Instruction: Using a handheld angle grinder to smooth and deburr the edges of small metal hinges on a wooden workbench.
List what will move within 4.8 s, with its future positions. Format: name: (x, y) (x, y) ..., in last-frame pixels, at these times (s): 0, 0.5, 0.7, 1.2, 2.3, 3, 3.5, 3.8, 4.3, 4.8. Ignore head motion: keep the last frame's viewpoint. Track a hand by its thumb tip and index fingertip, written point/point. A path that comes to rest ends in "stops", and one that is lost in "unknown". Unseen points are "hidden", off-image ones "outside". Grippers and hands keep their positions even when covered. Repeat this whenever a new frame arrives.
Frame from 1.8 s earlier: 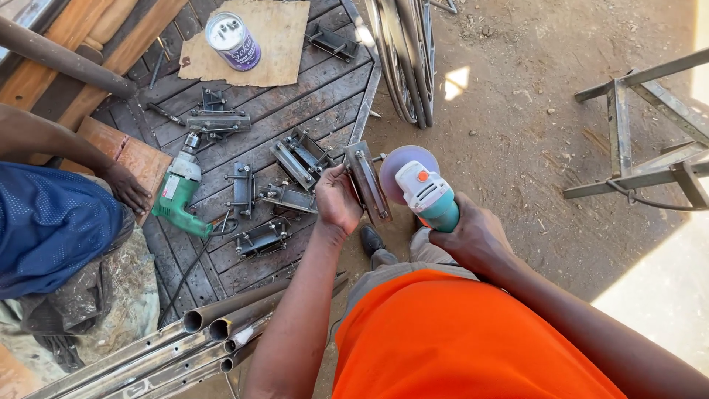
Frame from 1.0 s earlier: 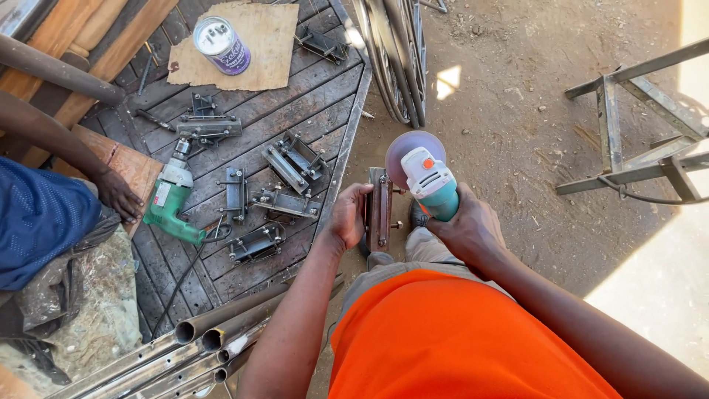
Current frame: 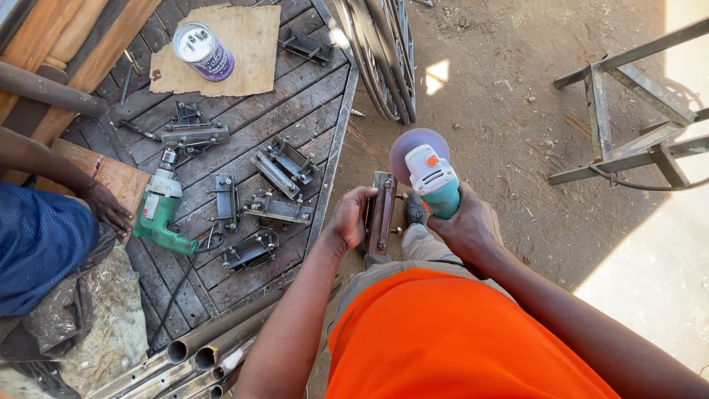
teal and white angle grinder: (430, 177) (429, 179) (430, 178) (411, 187) (409, 189) (409, 195) (431, 210) (457, 211) (481, 218) (468, 226)
steel hinge with bolts: (381, 214) (383, 216) (376, 201) (377, 143) (391, 147) (374, 149) (371, 153) (376, 154) (398, 179) (412, 195)
left hand: (376, 195)/(384, 193) (380, 196)/(388, 198) (359, 176)/(376, 174) (361, 160)/(367, 160) (368, 159)/(372, 163) (342, 162)/(347, 151) (337, 158)/(348, 140) (343, 158)/(356, 141) (368, 176)/(383, 166) (390, 173)/(403, 172)
right hand: (430, 221)/(448, 203) (430, 221)/(448, 201) (428, 222)/(442, 200) (413, 242)/(412, 234) (408, 240)/(409, 231) (406, 248)/(408, 239) (430, 262)/(431, 248) (459, 262)/(462, 242) (486, 267)/(490, 245) (472, 272)/(480, 244)

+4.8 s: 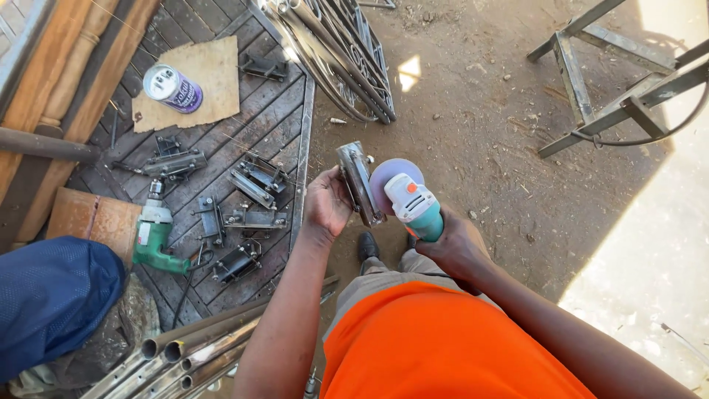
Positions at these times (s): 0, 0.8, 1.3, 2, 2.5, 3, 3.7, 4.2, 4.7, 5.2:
teal and white angle grinder: (411, 203) (399, 199) (387, 204) (383, 200) (378, 199) (375, 195) (382, 184) (379, 189) (380, 180) (388, 189)
steel hinge with bolts: (361, 184) (328, 158) (331, 155) (323, 157) (321, 162) (328, 180) (328, 176) (266, 177) (169, 166) (169, 166)
steel hinge with bolts: (253, 190) (253, 190) (253, 190) (253, 190) (253, 190) (253, 190) (253, 190) (253, 190) (253, 190) (261, 203)
left hand: (337, 167)/(348, 164) (298, 164)/(304, 148) (296, 169)/(299, 144) (298, 161)/(305, 142) (294, 164)/(304, 147) (309, 169)/(305, 163) (303, 160)/(313, 157) (259, 163)/(260, 177) (234, 174)/(228, 180) (260, 190)/(239, 201)
right hand: (418, 245)/(427, 219) (400, 247)/(412, 225) (391, 255)/(396, 233) (393, 247)/(398, 227) (383, 249)/(388, 230) (381, 242)/(388, 220) (381, 234)/(386, 218) (378, 238)/(388, 223) (380, 229)/(392, 214) (390, 234)/(398, 221)

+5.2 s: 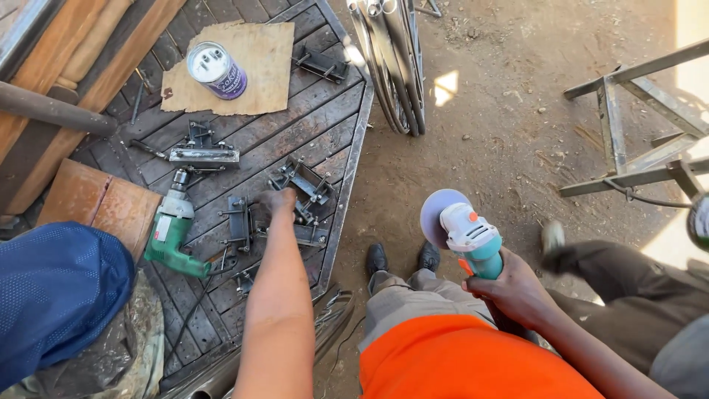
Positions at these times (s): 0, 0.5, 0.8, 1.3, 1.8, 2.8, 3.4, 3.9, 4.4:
teal and white angle grinder: (469, 233) (458, 226) (459, 228) (476, 226) (462, 236) (481, 247) (485, 254) (482, 263) (492, 265)
steel hinge with bolts: (290, 206) (276, 196) (318, 210) (361, 230) (385, 227) (441, 235) (447, 228) (440, 218) (442, 219)
left hand: (288, 190)/(262, 198) (266, 172)/(268, 176) (319, 189)/(319, 190) (331, 203)/(346, 204) (366, 199)/(371, 206) (411, 206)/(412, 210) (417, 198)/(417, 203) (411, 196)/(408, 197) (429, 197)/(418, 198)
right hand: (469, 284)/(473, 269) (456, 280)/(463, 266) (455, 284)/(464, 267) (463, 280)/(476, 265) (465, 293)/(475, 272) (477, 299)/(493, 274) (479, 304)/(498, 282) (477, 311)/(496, 288) (482, 315)/(502, 290)

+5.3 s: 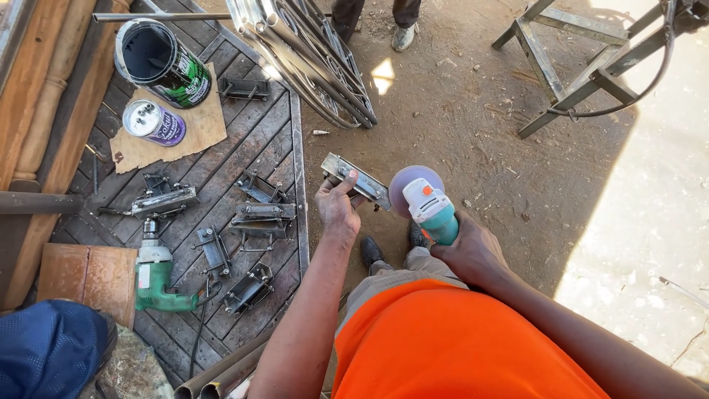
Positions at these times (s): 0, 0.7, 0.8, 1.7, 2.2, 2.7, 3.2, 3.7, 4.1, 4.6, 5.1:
teal and white angle grinder: (428, 206) (424, 211) (426, 209) (428, 197) (435, 195) (440, 189) (439, 195) (435, 202) (418, 220) (419, 222) (413, 215)
steel hinge with bolts: (357, 181) (357, 174) (357, 173) (379, 201) (385, 202) (382, 222) (382, 228) (378, 213) (376, 196) (361, 176) (350, 166)
left hand: (354, 169)/(346, 175) (358, 165)/(350, 171) (357, 164)/(349, 169) (388, 211)/(388, 201) (386, 214)/(390, 205) (380, 212)/(381, 203) (394, 222)/(396, 212) (378, 206)/(380, 197) (365, 182)/(374, 176) (343, 166)/(354, 160) (325, 174)/(337, 147)
right hand: (429, 249)/(445, 229) (430, 255)/(443, 232) (429, 254)/(444, 230) (432, 241)/(450, 219) (438, 240)/(455, 220) (441, 233)/(455, 214) (440, 237)/(454, 216) (440, 245)/(450, 221) (428, 262)/(439, 236) (430, 267)/(440, 240) (431, 263)/(427, 243)

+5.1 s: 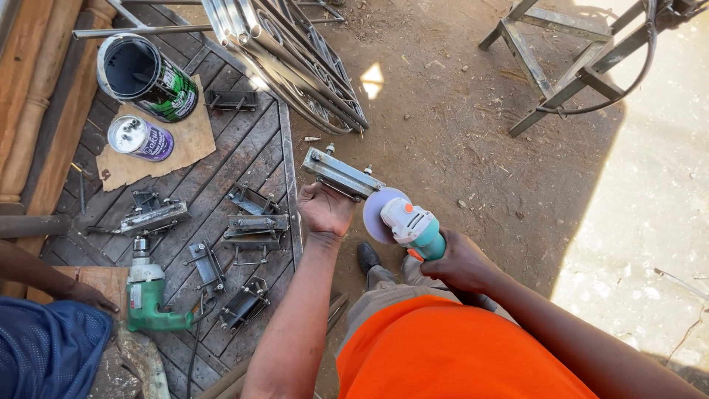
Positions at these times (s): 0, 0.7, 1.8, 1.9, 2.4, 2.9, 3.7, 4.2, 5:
teal and white angle grinder: (408, 224) (399, 227) (415, 207) (413, 206) (409, 202) (408, 194) (422, 185) (409, 212) (396, 209)
steel hinge with bolts: (342, 176) (346, 176) (336, 170) (336, 171) (342, 172) (366, 199) (366, 204) (349, 190) (148, 178)
left hand: (317, 186)/(328, 157) (319, 191)/(326, 161) (311, 177)/(312, 150) (312, 177)/(312, 149) (321, 172)/(321, 142) (353, 186)/(358, 167) (355, 193)/(363, 173) (328, 178)/(332, 167) (140, 200)/(140, 203)
right hand: (428, 273)/(423, 252) (422, 279)/(418, 261) (431, 258)/(430, 233) (429, 257)/(429, 230) (427, 252)/(427, 234) (416, 246)/(418, 230) (426, 235)/(439, 215) (424, 259)/(427, 244) (409, 254)/(416, 238)

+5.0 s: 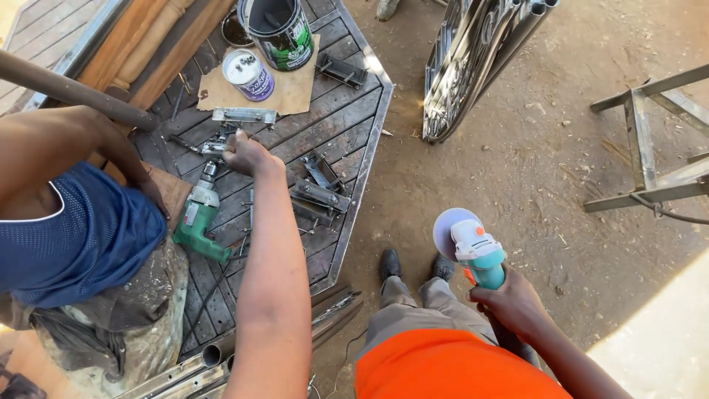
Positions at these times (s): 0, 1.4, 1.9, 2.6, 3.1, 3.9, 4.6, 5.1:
teal and white angle grinder: (474, 246) (485, 244) (496, 249) (510, 264) (536, 277) (564, 276) (572, 271) (568, 270)
steel hinge with bolts: (321, 196) (330, 190) (392, 216) (446, 242) (466, 246) (492, 258) (505, 242) (501, 245)
left hand: (237, 135)/(236, 137) (305, 180)/(317, 181) (378, 194)/(387, 186) (445, 259)/(440, 253) (462, 259)/(460, 253) (491, 271)/(490, 263) (508, 253)/(505, 245) (501, 256)/(500, 248)
right hand: (470, 295)/(481, 282) (475, 294)/(487, 280) (485, 303)/(498, 289) (497, 311)/(512, 301) (512, 324)/(526, 314) (533, 316)/(546, 310) (541, 306)/(557, 306) (538, 307)/(555, 302)

